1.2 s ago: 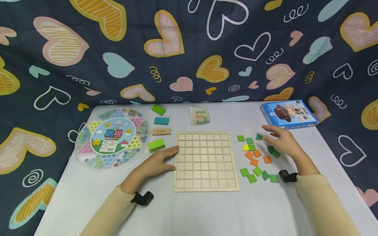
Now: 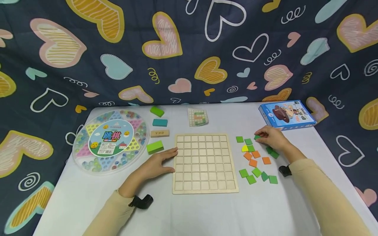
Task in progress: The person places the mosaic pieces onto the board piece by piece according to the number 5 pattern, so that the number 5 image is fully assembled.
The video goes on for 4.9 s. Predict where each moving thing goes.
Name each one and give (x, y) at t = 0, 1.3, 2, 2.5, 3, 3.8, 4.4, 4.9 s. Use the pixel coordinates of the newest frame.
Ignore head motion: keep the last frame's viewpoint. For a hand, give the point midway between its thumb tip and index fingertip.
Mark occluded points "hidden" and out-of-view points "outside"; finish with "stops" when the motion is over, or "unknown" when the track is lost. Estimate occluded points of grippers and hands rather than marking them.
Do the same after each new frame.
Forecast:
dark green quarter-circle tile: (258, 137) (241, 136) (216, 143) (200, 141) (196, 143) stops
right hand: (253, 137) (239, 135) (214, 140) (198, 140) (196, 141) (193, 143) (200, 138) (229, 140)

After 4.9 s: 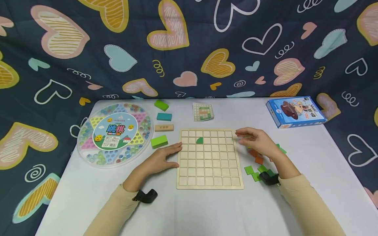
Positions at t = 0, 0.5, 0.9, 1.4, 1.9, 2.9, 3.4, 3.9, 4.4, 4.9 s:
orange square tile: (253, 153) (253, 153) (254, 152) (253, 152) (251, 150) (206, 141) (200, 147) stops
right hand: (235, 137) (252, 151) (252, 151) (252, 151) (250, 150) (205, 143) (197, 148) (199, 148) (216, 144) (258, 147)

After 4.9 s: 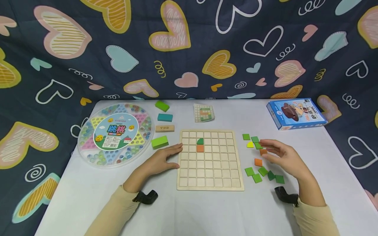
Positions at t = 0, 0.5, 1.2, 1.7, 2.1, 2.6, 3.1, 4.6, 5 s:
orange square tile: (273, 160) (273, 160) (273, 159) (269, 155) (249, 153) (214, 150) (201, 155) stops
right hand: (259, 148) (272, 157) (272, 160) (268, 157) (248, 154) (212, 151) (199, 155) (259, 148) (263, 151)

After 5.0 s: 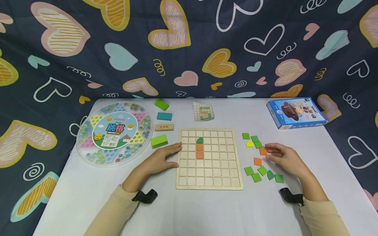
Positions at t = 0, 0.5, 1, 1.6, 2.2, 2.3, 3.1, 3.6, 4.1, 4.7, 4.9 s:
orange square tile: (263, 151) (263, 152) (263, 150) (235, 152) (209, 154) stops
right hand: (263, 151) (263, 153) (263, 151) (235, 153) (208, 155) (207, 155) (208, 155) (236, 151) (255, 159) stops

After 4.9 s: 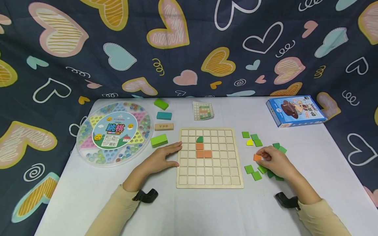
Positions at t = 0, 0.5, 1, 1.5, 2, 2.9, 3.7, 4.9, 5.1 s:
orange square tile: (258, 157) (252, 153) (226, 152) (217, 154) stops
right hand: (255, 158) (249, 154) (223, 153) (213, 155) (212, 154) (241, 131) stops

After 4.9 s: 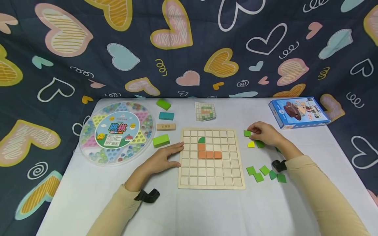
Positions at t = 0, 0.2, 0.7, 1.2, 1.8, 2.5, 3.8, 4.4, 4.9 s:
green square tile: (247, 133) (245, 132) (224, 136) (210, 140) stops
green square tile: (257, 138) (257, 138) (257, 138) (257, 138) (257, 138) hidden (255, 135) (242, 132) (222, 139)
right hand: (246, 134) (245, 133) (224, 137) (209, 140) (208, 141) (242, 132) (254, 135) (241, 133) (222, 140)

